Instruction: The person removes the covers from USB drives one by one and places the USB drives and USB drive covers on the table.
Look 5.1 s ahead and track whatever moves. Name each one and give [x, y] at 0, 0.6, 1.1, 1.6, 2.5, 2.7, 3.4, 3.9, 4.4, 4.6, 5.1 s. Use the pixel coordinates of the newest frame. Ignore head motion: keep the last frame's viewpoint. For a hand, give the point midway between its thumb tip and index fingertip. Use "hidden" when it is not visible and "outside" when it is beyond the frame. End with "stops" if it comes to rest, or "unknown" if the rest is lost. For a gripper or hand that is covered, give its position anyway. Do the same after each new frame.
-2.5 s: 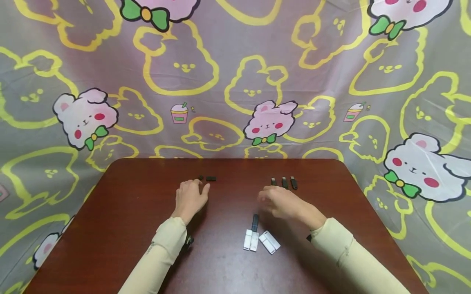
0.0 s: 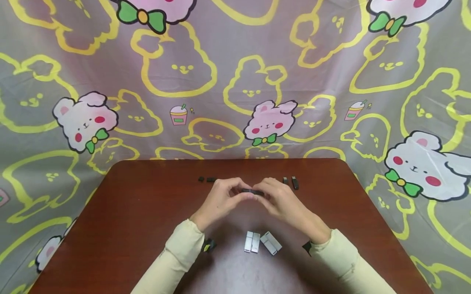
black USB drive: [257, 193] [256, 199] [278, 176] [279, 159] [270, 176] [268, 181] [269, 185] [270, 185] [275, 184] [278, 184] [279, 185]
black USB cap: [246, 190] [246, 198] [217, 191] [217, 191] [216, 195] [216, 194] [217, 194] [220, 194] [221, 193] [221, 192] [214, 178]
left hand: [254, 195] [251, 204] [221, 194] [222, 191] [222, 195] [221, 193] [222, 193] [223, 196] [223, 194] [223, 193] [214, 180]
right hand: [252, 196] [254, 202] [281, 182] [278, 165] [271, 180] [269, 184] [268, 187] [268, 192] [273, 191] [276, 191] [278, 182]

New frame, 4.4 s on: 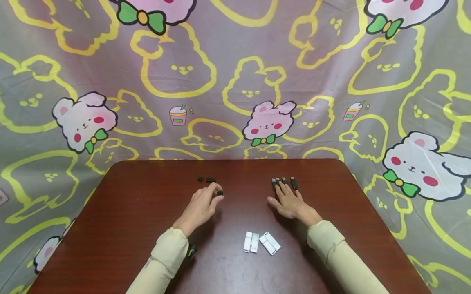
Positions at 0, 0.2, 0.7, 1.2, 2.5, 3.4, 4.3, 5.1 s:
black USB cap: [220, 193] [220, 192] [213, 179] [220, 177] stops
white USB drive: [247, 243] [247, 243] [247, 243] [247, 243] [247, 243] [249, 229] [247, 202] [253, 206]
white USB cap: [249, 234] [249, 234] [249, 234] [249, 234] hidden [250, 220] [247, 194] [249, 196]
left hand: [223, 195] [222, 194] [214, 180] [222, 179] [200, 216] [212, 217] [249, 190] [254, 200]
right hand: [272, 191] [275, 191] [277, 182] [272, 185] [247, 223] [248, 224] [246, 197] [252, 208]

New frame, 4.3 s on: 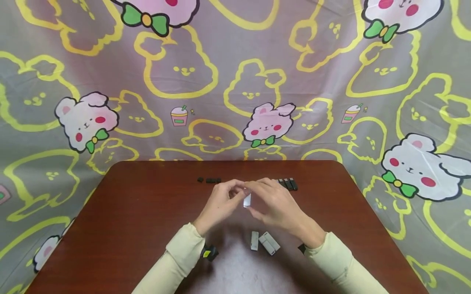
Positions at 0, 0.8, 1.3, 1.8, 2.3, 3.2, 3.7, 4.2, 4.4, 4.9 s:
white USB drive: [247, 201] [253, 205] [256, 206] [276, 201] [276, 170] [271, 184] stops
white USB cap: [247, 193] [249, 195] [251, 196] [197, 158] [216, 175] [219, 188] [219, 187] [225, 173] [229, 172] [230, 177]
left hand: [249, 190] [254, 199] [255, 199] [206, 161] [221, 173] [225, 188] [221, 186] [227, 172] [229, 171] [229, 176]
right hand: [246, 197] [252, 207] [255, 207] [274, 203] [276, 174] [272, 186] [275, 189] [280, 178] [278, 178] [277, 193]

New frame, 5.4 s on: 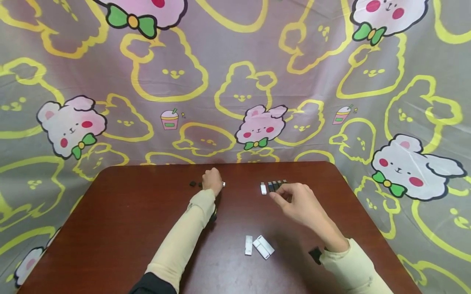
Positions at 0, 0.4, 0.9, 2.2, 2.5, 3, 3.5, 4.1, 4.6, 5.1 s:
white USB drive: [249, 247] [249, 247] [249, 247] [249, 247] [249, 247] [248, 240] [248, 205] [242, 209] [241, 213] [253, 208]
white USB cap: [249, 238] [249, 238] [249, 238] [249, 238] [249, 238] [248, 232] [249, 196] [241, 199] [237, 203] [200, 178]
left hand: [218, 181] [217, 180] [222, 183] [199, 211] [202, 216] [209, 218] [231, 206] [242, 201] [242, 206] [205, 182]
right hand: [272, 200] [275, 200] [277, 198] [251, 223] [245, 243] [244, 235] [247, 202] [240, 205] [240, 217] [255, 214]

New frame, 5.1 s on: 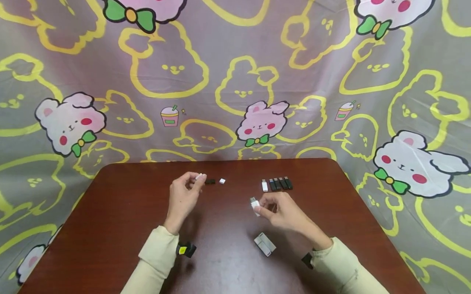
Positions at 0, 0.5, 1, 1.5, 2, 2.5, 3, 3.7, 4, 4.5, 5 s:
white USB drive: [255, 206] [264, 173] [259, 179] [257, 186] stops
white USB cap: [201, 176] [210, 192] [217, 197] [222, 198] [225, 196] [229, 181] stops
left hand: [206, 180] [211, 195] [219, 199] [224, 201] [226, 196] [230, 179] [229, 181] [236, 191] [238, 189] [231, 182] [221, 196]
right hand: [257, 212] [265, 177] [259, 183] [257, 187] [258, 187] [264, 179] [266, 182] [268, 201] [270, 208] [267, 237] [265, 242]

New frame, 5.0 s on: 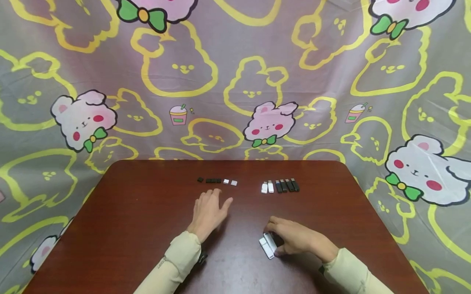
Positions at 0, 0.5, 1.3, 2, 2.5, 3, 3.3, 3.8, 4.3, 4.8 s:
white USB drive: [270, 241] [271, 215] [259, 199] [265, 203] [266, 208] [275, 202] [287, 187] [268, 172] [257, 184] [258, 187]
white USB cap: [274, 248] [273, 224] [260, 209] [254, 205] [255, 208] [241, 203] [228, 201] [231, 203] [234, 205] [233, 200]
left hand: [227, 196] [243, 198] [263, 209] [262, 209] [261, 213] [242, 208] [235, 206] [237, 207] [234, 211] [239, 201]
right hand: [270, 244] [269, 218] [258, 204] [264, 208] [266, 216] [284, 207] [289, 192] [269, 179] [257, 189] [261, 191]

